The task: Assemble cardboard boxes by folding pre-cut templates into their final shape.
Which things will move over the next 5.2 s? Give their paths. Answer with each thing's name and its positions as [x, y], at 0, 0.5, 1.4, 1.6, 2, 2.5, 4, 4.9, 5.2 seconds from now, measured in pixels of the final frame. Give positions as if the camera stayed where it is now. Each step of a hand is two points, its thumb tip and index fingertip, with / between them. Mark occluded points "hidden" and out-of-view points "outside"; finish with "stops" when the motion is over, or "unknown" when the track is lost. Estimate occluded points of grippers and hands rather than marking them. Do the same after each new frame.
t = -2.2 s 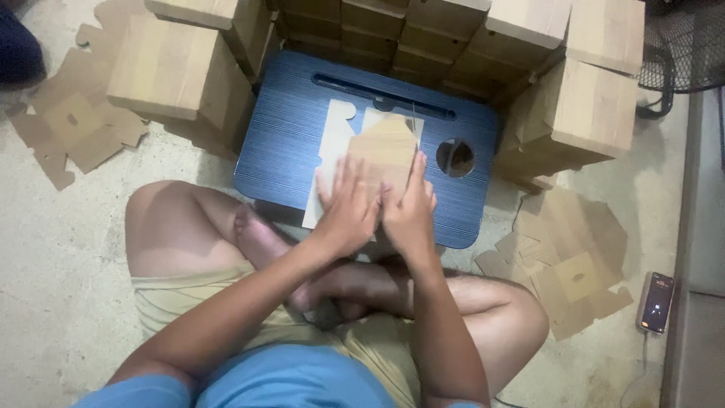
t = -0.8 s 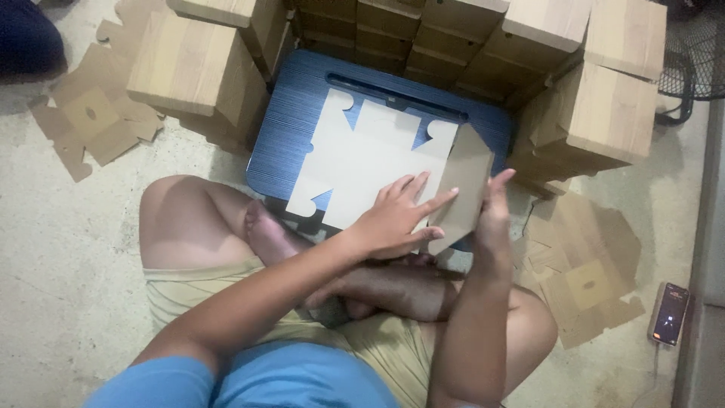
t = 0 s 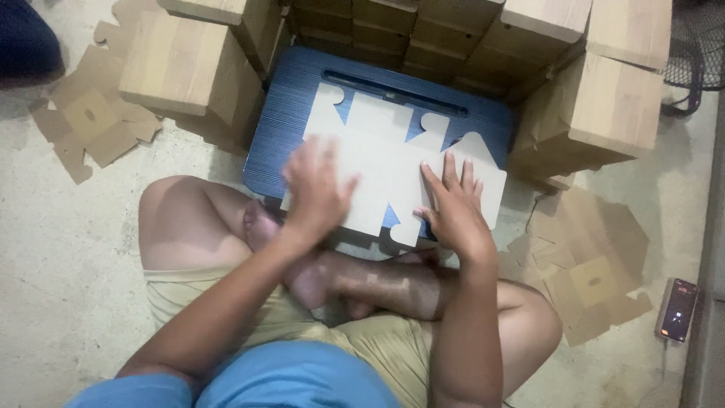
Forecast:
pre-cut cardboard box template: [391, 170] [389, 172] [397, 172] [398, 172] [397, 172] [393, 169] [375, 164] [364, 163] [365, 163]
left hand: [357, 176]/[337, 143] [322, 134]/[302, 115] [380, 190]/[362, 149] [379, 189]/[363, 150] [379, 191]/[363, 151] [419, 217]/[426, 180] [421, 232]/[433, 182] [410, 203]/[421, 185] [411, 202]/[421, 192]
right hand: [417, 211]/[424, 166] [415, 210]/[421, 164] [413, 207]/[429, 160] [412, 208]/[428, 159] [413, 208]/[428, 159] [415, 208]/[428, 158] [434, 249]/[438, 178] [432, 207]/[448, 162] [445, 214]/[459, 163]

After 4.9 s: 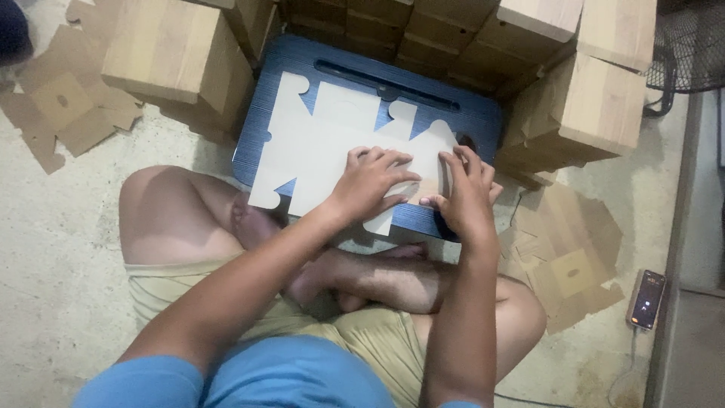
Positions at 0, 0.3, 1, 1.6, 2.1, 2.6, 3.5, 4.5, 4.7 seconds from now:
left hand: [402, 197]/[414, 179] [404, 196]/[414, 186] [401, 195]/[413, 168] [407, 196]/[419, 159] [405, 197]/[418, 161] [402, 196]/[415, 167] [368, 209]/[380, 181] [354, 175]/[370, 168] [351, 176]/[365, 171]
right hand: [423, 201]/[440, 157] [436, 209]/[451, 158] [426, 191]/[451, 140] [417, 208]/[433, 162] [431, 208]/[465, 161] [422, 206]/[457, 152] [434, 218]/[436, 196] [385, 196]/[392, 153] [382, 197]/[399, 154]

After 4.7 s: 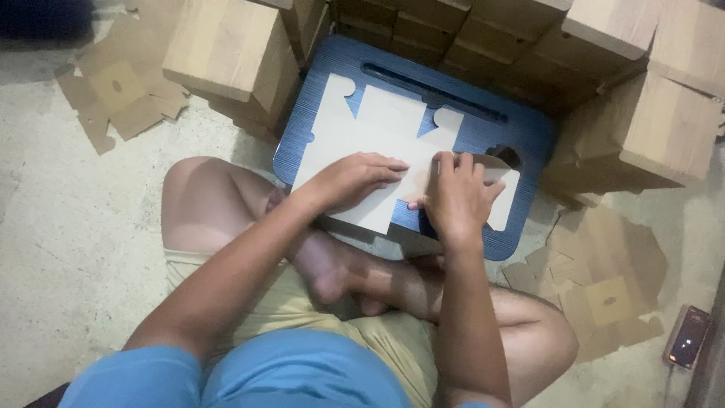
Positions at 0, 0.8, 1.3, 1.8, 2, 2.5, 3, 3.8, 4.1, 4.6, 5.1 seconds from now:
pre-cut cardboard box template: [399, 161] [404, 162] [401, 161] [404, 161] [403, 161] [407, 170] [407, 168] [410, 169] stops
left hand: [386, 181]/[402, 177] [359, 159]/[373, 156] [352, 150]/[374, 142] [344, 148]/[357, 144] [331, 150]/[340, 147] [337, 153]/[344, 152] [324, 144]/[343, 138] [325, 156]/[345, 151] [345, 171]/[338, 171] [354, 142]/[340, 78] [368, 161]/[359, 140]
right hand: [416, 205]/[438, 162] [371, 227]/[362, 183] [383, 196]/[393, 150] [385, 195]/[405, 150] [383, 201]/[395, 148] [323, 200]/[315, 183] [340, 179]/[347, 155] [414, 263]/[428, 189] [450, 246]/[449, 199] [465, 232]/[455, 211] [464, 238]/[453, 207]

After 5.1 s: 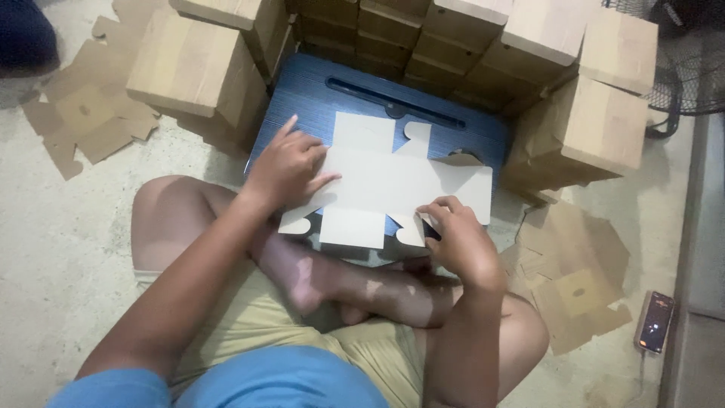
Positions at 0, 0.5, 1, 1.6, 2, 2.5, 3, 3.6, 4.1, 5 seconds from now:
left hand: [336, 175]/[326, 156] [339, 180]/[326, 160] [369, 174]/[372, 109] [373, 171]/[371, 152] [381, 187]/[369, 164] [438, 166]/[425, 124] [424, 156]/[436, 116] [414, 195]/[421, 165] [387, 201]/[389, 181] [350, 187]/[352, 192]
right hand: [432, 244]/[420, 215] [433, 248]/[420, 214] [432, 247]/[420, 214] [426, 241]/[416, 213] [426, 241]/[416, 212] [418, 239]/[415, 213] [418, 244]/[415, 211] [421, 252]/[415, 210] [431, 241]/[420, 205] [414, 221]/[410, 215]

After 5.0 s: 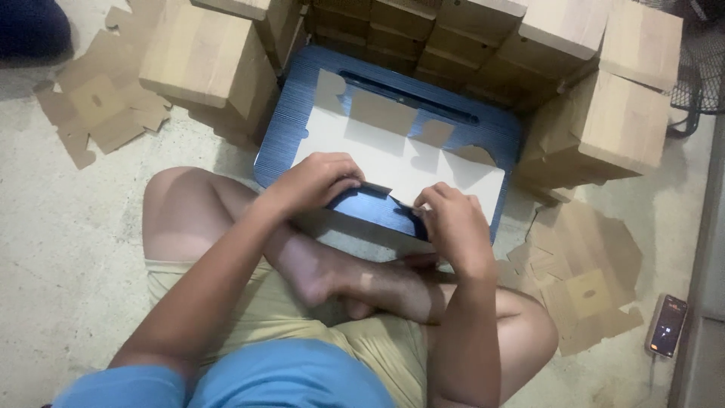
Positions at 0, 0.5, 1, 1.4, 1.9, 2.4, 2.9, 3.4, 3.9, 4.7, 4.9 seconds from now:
pre-cut cardboard box template: [397, 161] [412, 158] [416, 157] [420, 154] [416, 155] [415, 154] [417, 151] [421, 153] stops
left hand: [359, 179]/[361, 184] [375, 170]/[380, 170] [382, 174]/[391, 172] [379, 182]/[393, 180] [363, 176]/[375, 178] [308, 205]/[321, 175] [330, 181]/[333, 181] [374, 179]/[376, 179] [382, 178]/[385, 175] [389, 189]/[393, 183] [382, 181]/[381, 180]
right hand: [422, 215]/[418, 209] [418, 184]/[423, 187] [412, 183]/[413, 185] [409, 184]/[403, 187] [405, 189]/[397, 189] [402, 187]/[396, 187] [406, 183]/[401, 183] [404, 186]/[398, 186] [405, 186]/[400, 187] [405, 184]/[401, 183] [399, 198]/[404, 179]

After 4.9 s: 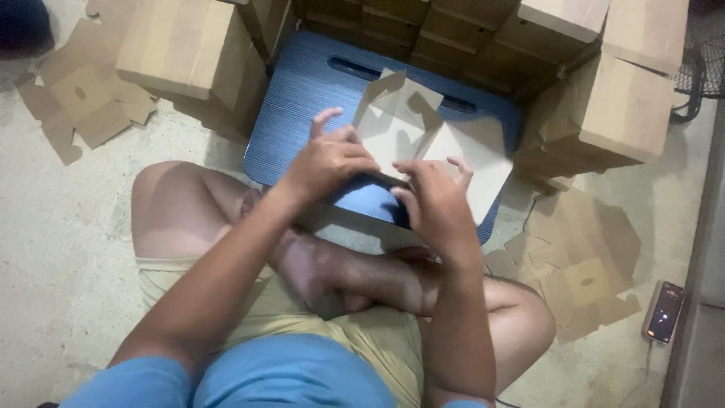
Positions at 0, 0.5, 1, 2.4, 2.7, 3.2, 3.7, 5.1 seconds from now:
pre-cut cardboard box template: [419, 145] [401, 157] [382, 146] [377, 138] [377, 139] [381, 138] [380, 137] [374, 132]
left hand: [377, 173]/[376, 172] [400, 185]/[399, 156] [406, 181]/[410, 186] [338, 190]/[361, 176] [351, 174]/[353, 175] [362, 168]/[360, 167] [382, 177]/[374, 176] [375, 169]/[368, 168]
right hand: [395, 191]/[400, 171] [470, 185]/[443, 159] [461, 181]/[438, 165] [406, 187]/[397, 175] [403, 187]/[395, 175] [411, 185]/[400, 175] [406, 184]/[399, 179] [404, 169]/[396, 173]

